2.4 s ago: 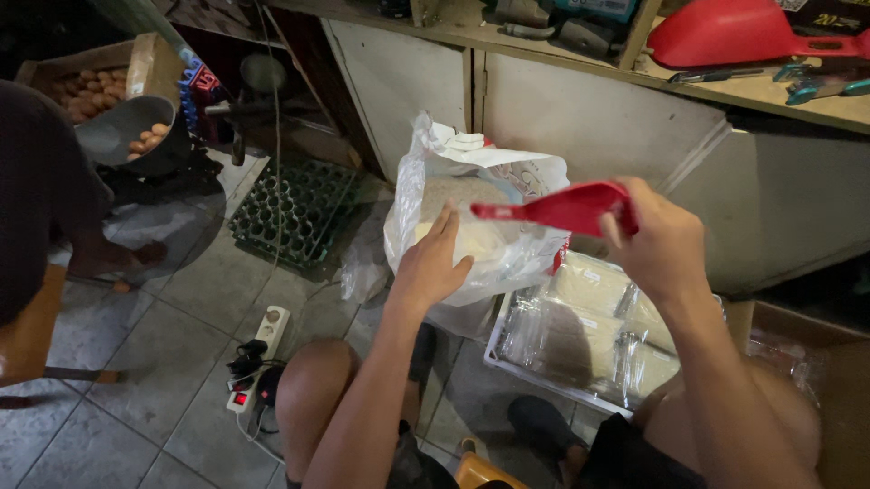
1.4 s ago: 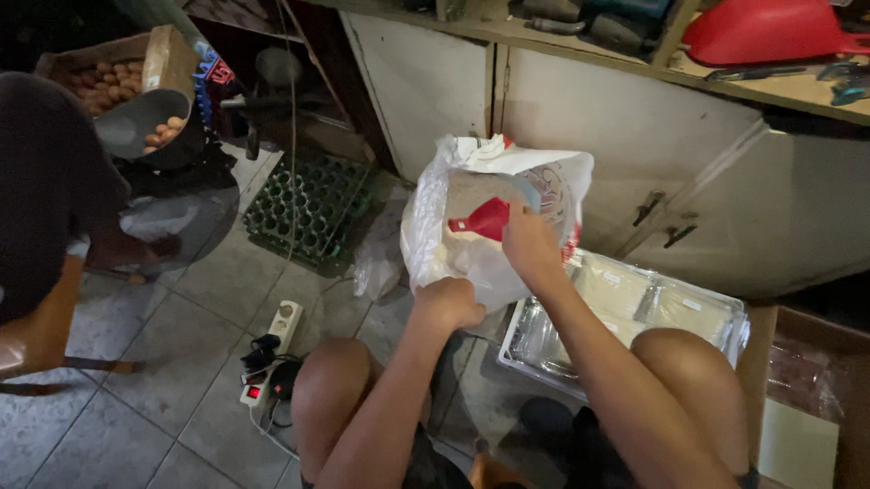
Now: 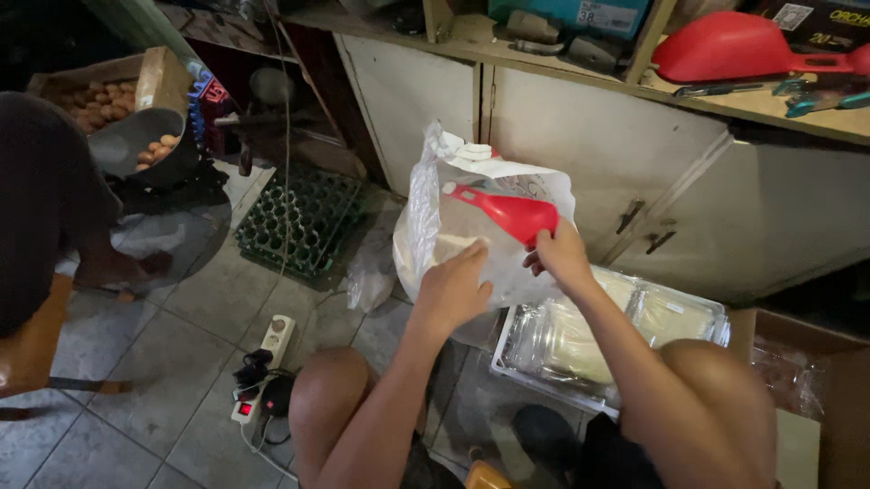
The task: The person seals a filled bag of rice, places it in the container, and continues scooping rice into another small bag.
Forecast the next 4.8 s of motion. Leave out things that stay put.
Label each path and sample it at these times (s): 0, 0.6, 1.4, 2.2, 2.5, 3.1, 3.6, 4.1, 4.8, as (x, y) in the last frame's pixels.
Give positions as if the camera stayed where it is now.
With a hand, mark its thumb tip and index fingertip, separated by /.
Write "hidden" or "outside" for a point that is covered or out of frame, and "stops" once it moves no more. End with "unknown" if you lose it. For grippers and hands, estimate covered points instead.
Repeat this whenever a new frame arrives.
red plastic scoop: (514, 213) (575, 206) (582, 238) (568, 233) (567, 230) (565, 229) (558, 225) (556, 228) (522, 209)
left hand: (490, 285)/(485, 251) (491, 274)/(477, 229) (500, 294)/(481, 220) (491, 283)/(485, 220) (493, 281)/(486, 220) (495, 280)/(486, 220) (497, 277)/(484, 219) (498, 273)/(483, 217) (490, 318)/(476, 315)
right hand: (543, 231)/(537, 227) (612, 224)/(608, 214) (630, 238)/(616, 235) (610, 238)/(609, 229) (609, 228)/(601, 217) (607, 224)/(596, 206) (598, 216)/(584, 202) (598, 215)/(581, 203) (557, 215)/(553, 191)

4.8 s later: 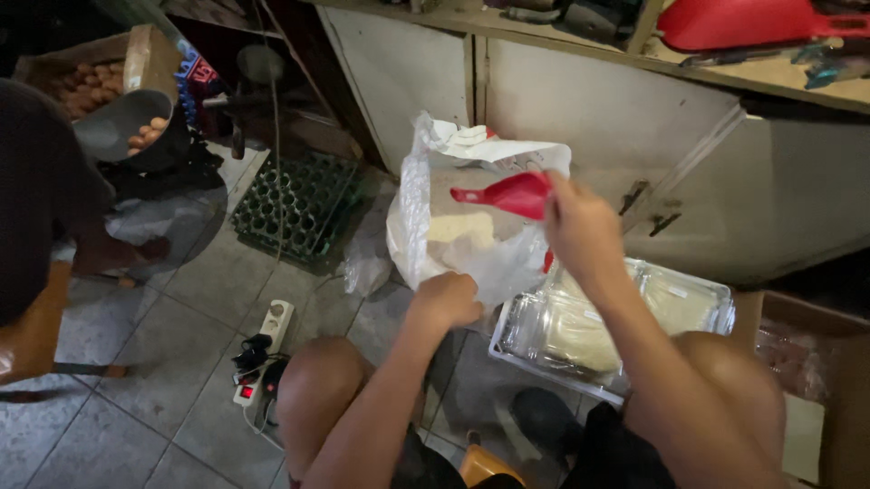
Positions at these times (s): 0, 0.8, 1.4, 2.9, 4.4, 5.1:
red plastic scoop: (514, 194) (467, 227) (483, 224) (573, 218) (547, 220) (570, 183)
left hand: (482, 307)/(469, 302) (487, 305)/(476, 309) (481, 297)/(472, 296) (448, 248)/(463, 201) (454, 253)/(465, 204) (471, 293)/(486, 271)
right hand: (550, 200)/(547, 174) (497, 229)/(493, 224) (506, 234)/(505, 248) (621, 227)/(618, 238) (584, 213)/(576, 197) (614, 195)/(610, 166)

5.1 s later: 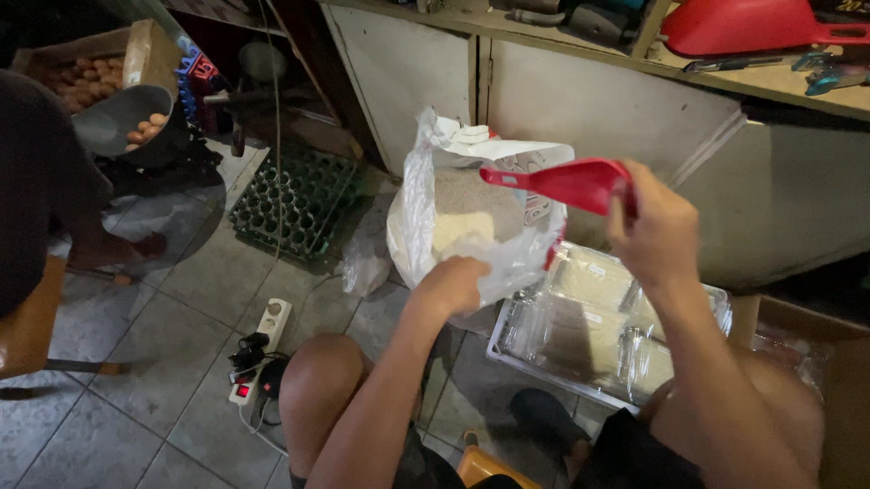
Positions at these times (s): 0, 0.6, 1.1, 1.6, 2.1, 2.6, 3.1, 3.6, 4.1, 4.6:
red plastic scoop: (571, 183) (476, 215) (473, 235) (480, 231) (515, 202) (577, 192) (586, 221) (577, 221) (560, 223) (554, 226)
left hand: (471, 293)/(486, 271) (471, 307)/(475, 300) (475, 304)/(480, 299) (476, 303)/(485, 285) (472, 264)/(493, 244) (463, 248)/(470, 214) (457, 245)/(463, 202) stops
right hand: (615, 196)/(612, 167) (507, 224)/(502, 208) (499, 236)/(500, 233) (503, 240)/(509, 236) (545, 225)/(543, 216) (624, 211)/(617, 207) (638, 235)/(624, 232) (632, 232)/(615, 234) (609, 227)/(601, 207) (600, 225)/(591, 208)

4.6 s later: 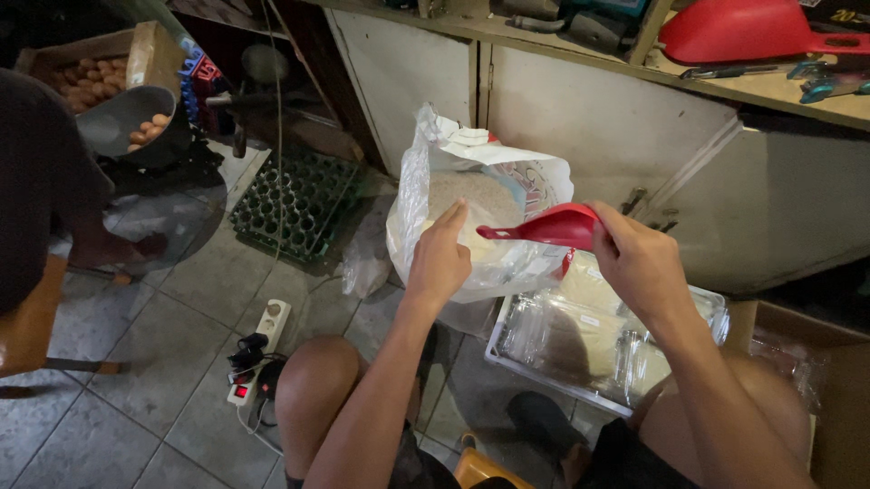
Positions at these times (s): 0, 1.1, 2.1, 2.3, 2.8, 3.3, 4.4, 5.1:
red plastic scoop: (552, 227) (505, 213) (475, 234) (490, 224) (519, 192) (562, 205) (574, 225) (562, 226)
left hand: (456, 247)/(465, 205) (467, 313)/(474, 300) (475, 311)/(474, 305) (479, 304)/(479, 300) (483, 271)/(486, 269) (479, 262)/(476, 221) (460, 254)/(473, 212) (463, 253)/(473, 211)
right hand: (598, 227)/(590, 210) (537, 221)/(538, 200) (503, 241)/(505, 243) (518, 235)/(520, 241) (550, 212)/(542, 209) (600, 225)/(595, 215) (622, 234)/(613, 219) (610, 226)/(599, 204)

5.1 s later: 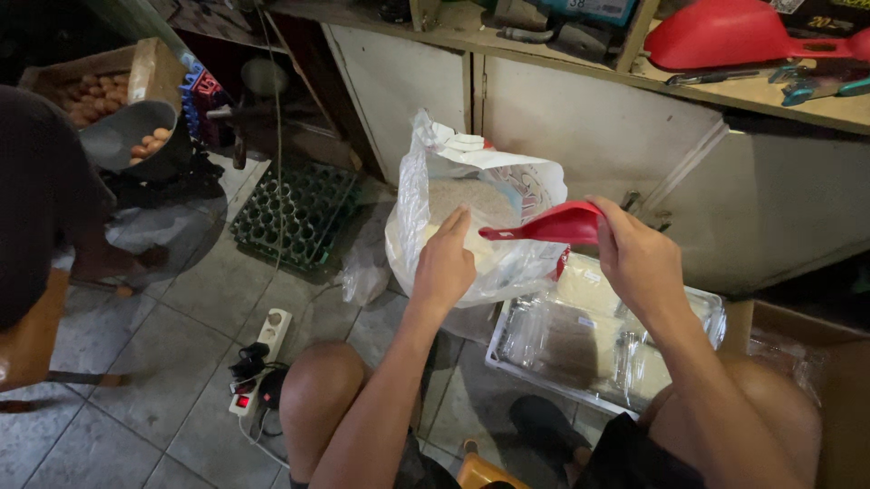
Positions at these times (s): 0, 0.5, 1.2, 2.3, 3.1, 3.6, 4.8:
red plastic scoop: (555, 225) (569, 216) (521, 222) (466, 250) (514, 219) (560, 206) (547, 224)
left hand: (459, 255)/(468, 213) (458, 254)/(464, 213) (472, 310)/(469, 303) (486, 319)/(477, 322) (488, 291)/(481, 280) (461, 258)/(460, 220) (459, 250)/(463, 208)
right hand: (601, 224)/(590, 203) (617, 225)/(617, 201) (558, 229)/(558, 213) (486, 261)/(486, 264) (541, 233)/(536, 244) (600, 222)/(595, 227) (586, 226)/(575, 209)

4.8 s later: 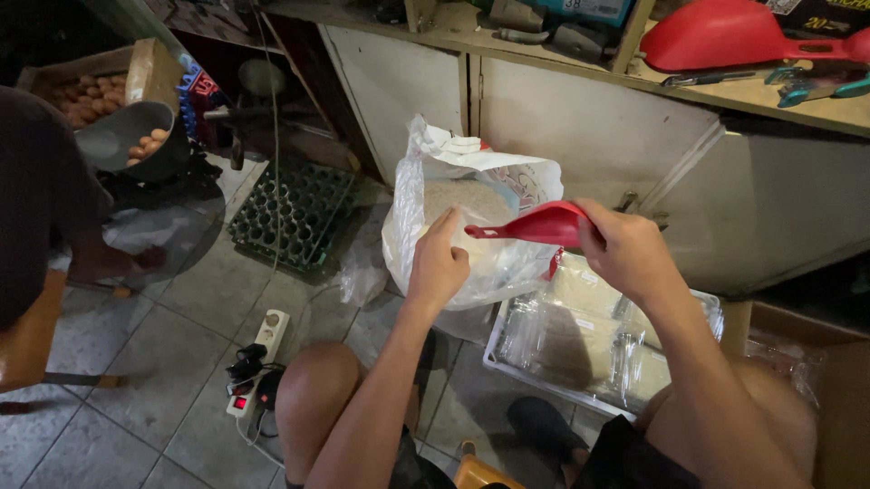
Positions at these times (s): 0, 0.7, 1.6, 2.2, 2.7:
red plastic scoop: (542, 225) (536, 228) (549, 184) (492, 212) (453, 248)
left hand: (455, 251)/(458, 209) (454, 251)/(455, 210) (472, 312)/(473, 301) (476, 310)/(471, 305) (478, 313)/(471, 313)
right hand: (582, 228)/(570, 211) (576, 224)/(566, 208) (594, 197)/(586, 179) (519, 218)/(523, 212) (482, 254)/(475, 241)

